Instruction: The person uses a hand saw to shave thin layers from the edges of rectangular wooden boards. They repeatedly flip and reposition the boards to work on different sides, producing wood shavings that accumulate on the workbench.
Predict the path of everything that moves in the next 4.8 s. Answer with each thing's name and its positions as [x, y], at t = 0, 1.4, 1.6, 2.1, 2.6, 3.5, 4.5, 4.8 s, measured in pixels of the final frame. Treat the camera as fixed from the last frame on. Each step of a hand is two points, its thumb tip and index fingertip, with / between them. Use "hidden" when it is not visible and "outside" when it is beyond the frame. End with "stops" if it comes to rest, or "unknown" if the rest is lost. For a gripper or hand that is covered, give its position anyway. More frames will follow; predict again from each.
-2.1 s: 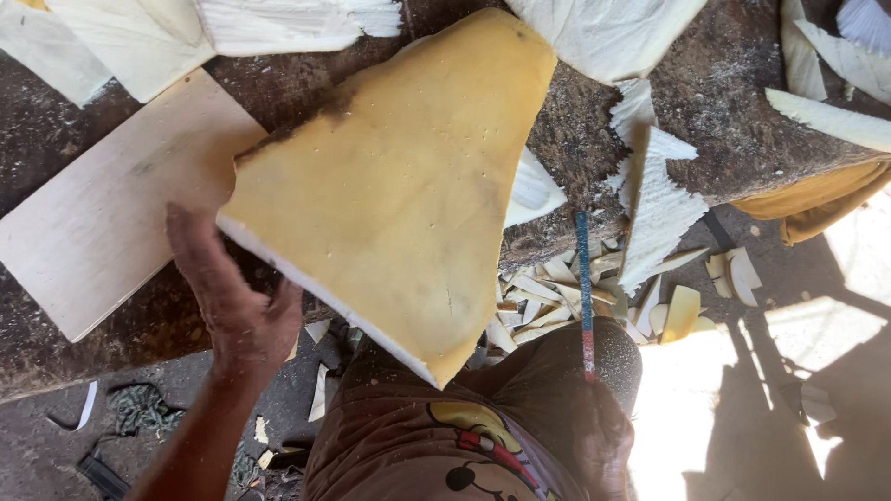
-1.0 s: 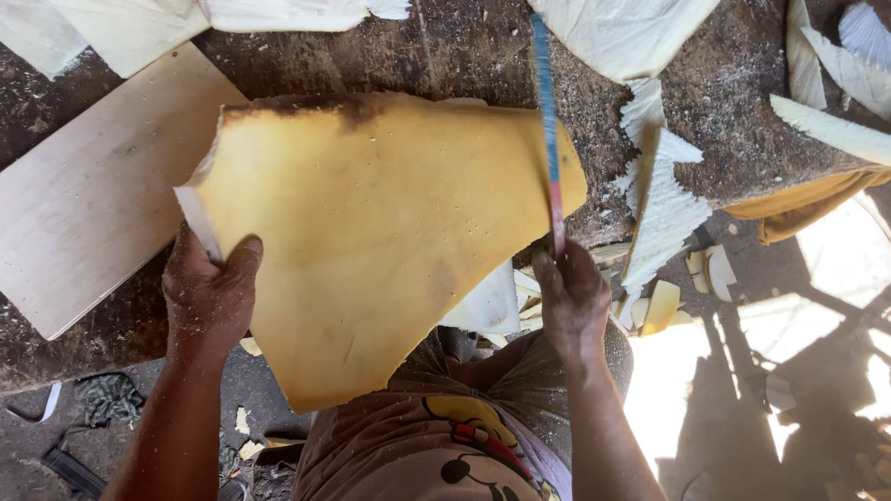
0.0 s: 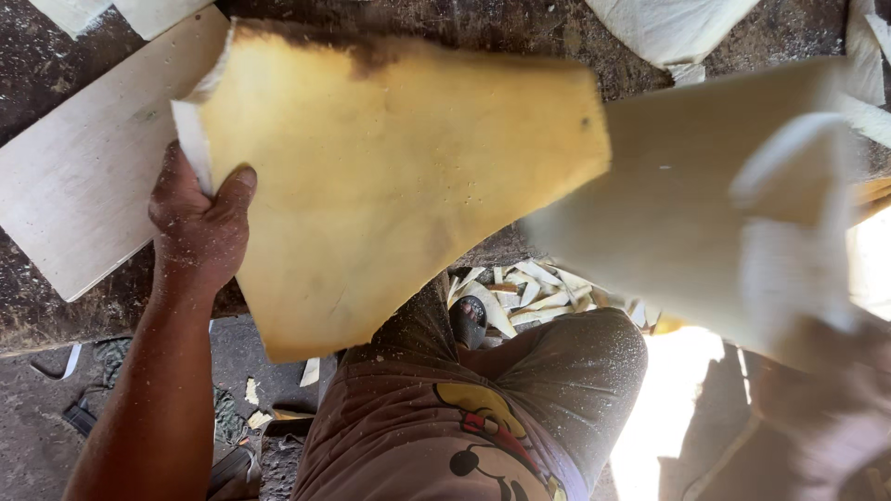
large yellow and white foam slab: [376, 181] [343, 155] [346, 152] [347, 169] [353, 167] [349, 175] [344, 163] [342, 158]
blue and red hacksaw blade: hidden [613, 118] [556, 102] [506, 113] [515, 150] [512, 180] [522, 192] [513, 87]
smooth white foam piece: [710, 209] [847, 95] stops
left hand: [247, 174]/[222, 135] [538, 151]/[523, 70] [524, 132]/[505, 59] [503, 121]/[483, 70] [509, 119]/[484, 65] [505, 117]/[478, 66] [505, 103]/[474, 48] [509, 112]/[489, 55]
right hand: [757, 323]/[769, 318] [590, 264]/[595, 233] [562, 248]/[567, 215] [532, 253]/[534, 203] [540, 272]/[538, 227] [543, 287]/[533, 243] [539, 311]/[540, 269] [548, 207]/[541, 166]

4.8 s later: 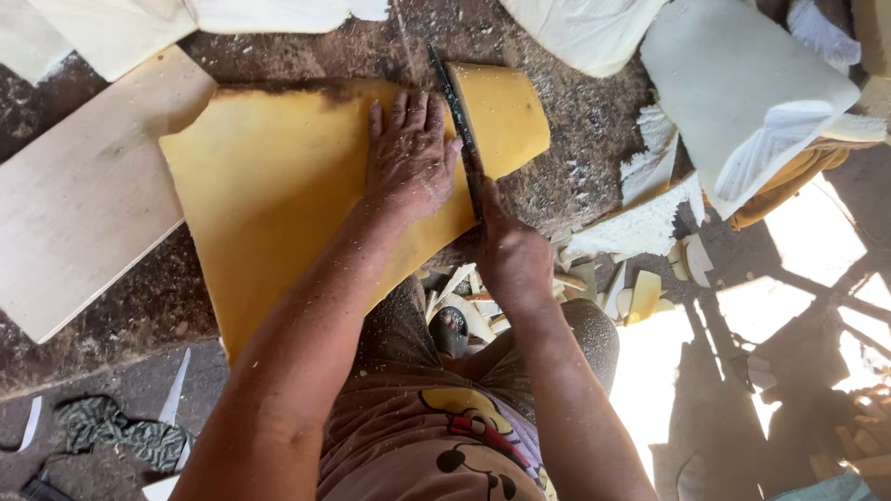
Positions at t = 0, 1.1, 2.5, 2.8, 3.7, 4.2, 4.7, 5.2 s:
large yellow and white foam slab: [306, 195] [410, 63] [511, 104] stops
blue and red hacksaw blade: [458, 118] [600, 252] [533, 257] [522, 253] [555, 248] [543, 201] [544, 223] [470, 146]
rectangular wooden board: [91, 195] [91, 195] [170, 208] [193, 216] [409, 133] [436, 142] [421, 146] [412, 142]
left hand: [457, 140]/[434, 92] [360, 18]/outside [150, 192]/[64, 152] [133, 194]/[109, 206] [343, 111]/[351, 115] [360, 133]/[340, 96] [325, 32]/[300, 27] [378, 245]/[338, 143]
right hand: [503, 223]/[492, 186] [592, 363]/[585, 346] [538, 367]/[531, 352] [525, 361]/[519, 344] [551, 370]/[541, 352] [544, 333]/[535, 314] [549, 347]/[545, 322] [487, 278]/[505, 248]

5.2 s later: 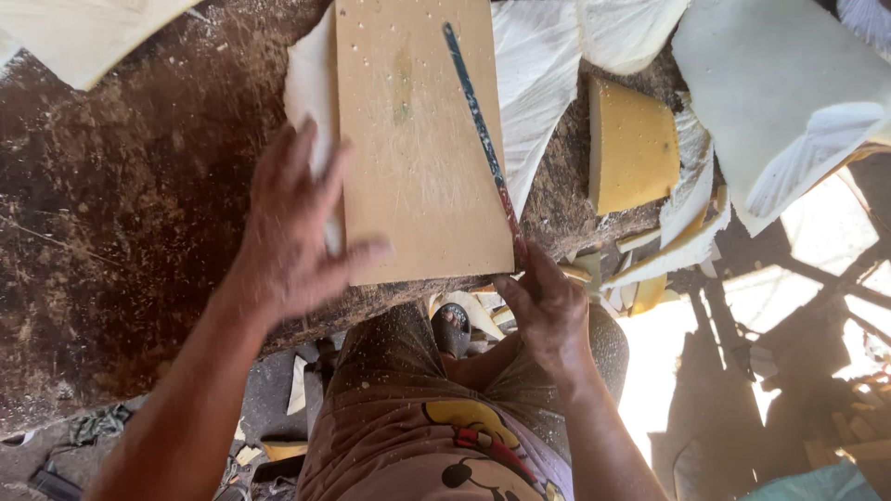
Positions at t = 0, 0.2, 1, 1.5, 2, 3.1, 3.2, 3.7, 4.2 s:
blue and red hacksaw blade: [482, 132] [473, 115] [444, 130] [443, 110] [483, 111] [504, 68] [516, 74] [500, 69] [497, 104]
rectangular wooden board: [422, 132] [420, 128] [415, 121] [413, 110] [424, 123] stops
left hand: [384, 247]/[339, 135] [403, 294]/[370, 190] [394, 276]/[375, 199] [388, 269]/[375, 208] [390, 259]/[353, 181] [500, 111]/[484, 51] [498, 117]/[483, 56] [496, 112]/[483, 54] [493, 109]/[475, 52]
right hand: [500, 277]/[519, 243] [496, 270]/[513, 230] [499, 257]/[512, 217] [496, 242]/[508, 203] [531, 243]/[534, 208] [527, 206]/[531, 150] [527, 197]/[533, 147] [530, 206]/[524, 148] [525, 206]/[512, 160]

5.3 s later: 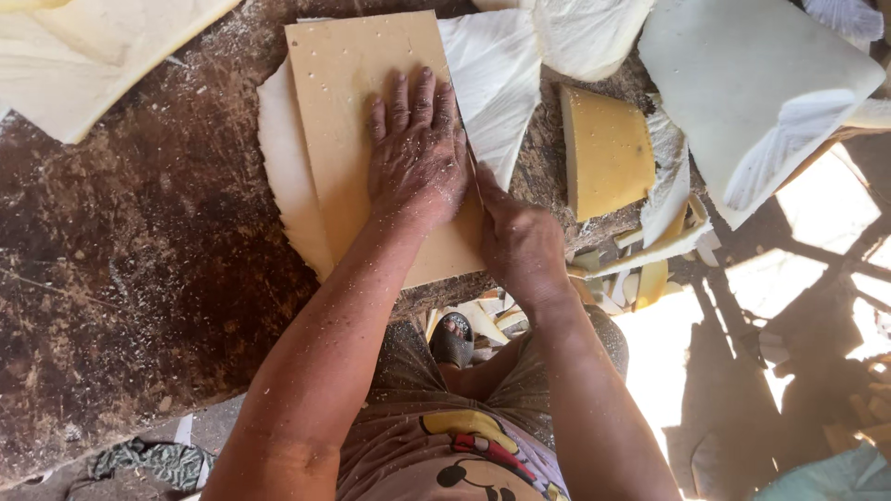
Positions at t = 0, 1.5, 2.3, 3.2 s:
blue and red hacksaw blade: [465, 139] [500, 308] [492, 261] [467, 93]
right hand: [499, 216]/[483, 185] [519, 384]/[518, 334] [513, 351]/[515, 299] [499, 220]/[488, 158]

